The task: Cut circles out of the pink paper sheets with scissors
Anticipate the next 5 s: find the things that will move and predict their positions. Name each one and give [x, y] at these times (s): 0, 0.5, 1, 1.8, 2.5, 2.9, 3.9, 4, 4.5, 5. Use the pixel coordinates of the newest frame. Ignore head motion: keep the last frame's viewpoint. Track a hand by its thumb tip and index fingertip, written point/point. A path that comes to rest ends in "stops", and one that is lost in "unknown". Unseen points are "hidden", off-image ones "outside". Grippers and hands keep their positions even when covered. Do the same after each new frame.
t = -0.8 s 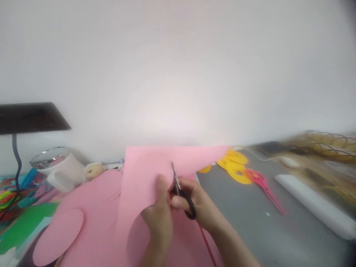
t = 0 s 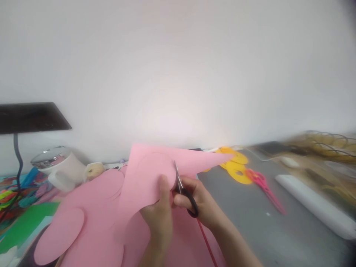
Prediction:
left hand: [161, 175]/[147, 172] [156, 174]/[154, 177] [165, 173]/[147, 170] [163, 174]/[157, 174] [168, 172]/[148, 163] [167, 174]/[154, 169] [170, 173]/[167, 185] [169, 173]/[166, 179] [171, 173]/[164, 174] [172, 174]/[167, 176]

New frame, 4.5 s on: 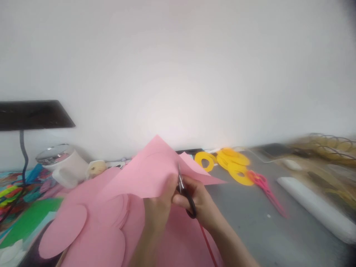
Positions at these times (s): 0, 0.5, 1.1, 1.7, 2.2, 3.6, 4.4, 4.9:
left hand: [173, 173]/[166, 173] [173, 174]/[169, 175] [172, 175]/[170, 179] [174, 174]/[169, 174] [173, 174]/[168, 172] [169, 174]/[167, 181] [171, 173]/[165, 173] [171, 173]/[167, 173]
right hand: [168, 201]/[174, 195] [169, 201]/[173, 195] [170, 200]/[173, 196] [170, 202]/[178, 195] [171, 202]/[175, 195] [168, 199]/[174, 195] [168, 201]/[180, 201] [167, 200]/[177, 201]

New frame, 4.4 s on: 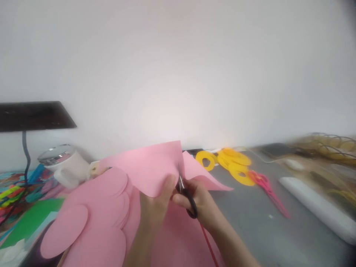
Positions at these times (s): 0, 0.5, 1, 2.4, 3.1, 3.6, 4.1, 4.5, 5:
left hand: [171, 173]/[166, 173] [172, 173]/[168, 173] [172, 174]/[170, 177] [172, 175]/[172, 180] [173, 175]/[172, 187] [174, 175]/[174, 189] [169, 174]/[168, 189] [172, 176]/[171, 181] [171, 174]/[170, 178]
right hand: [168, 201]/[181, 201] [168, 200]/[178, 201] [168, 200]/[177, 201] [168, 201]/[185, 205] [169, 201]/[183, 204] [169, 200]/[181, 204] [168, 200]/[173, 199] [168, 200]/[183, 201] [168, 201]/[180, 198]

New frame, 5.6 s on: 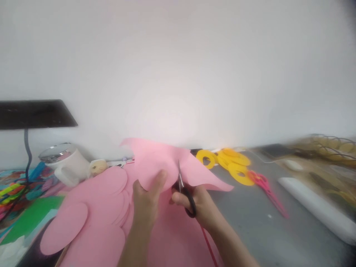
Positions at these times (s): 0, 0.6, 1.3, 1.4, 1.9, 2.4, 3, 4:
left hand: [167, 170]/[162, 170] [167, 172]/[163, 174] [170, 168]/[166, 177] [169, 168]/[164, 175] stops

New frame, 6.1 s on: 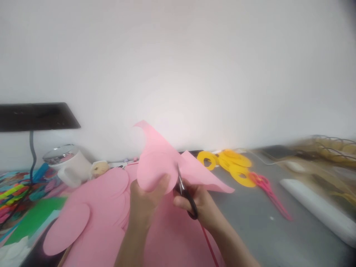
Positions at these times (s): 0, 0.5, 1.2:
left hand: [169, 175]/[164, 176] [167, 173]/[162, 175] [161, 168]/[158, 179]
right hand: [168, 202]/[178, 195] [170, 200]/[177, 197] [168, 201]/[169, 196]

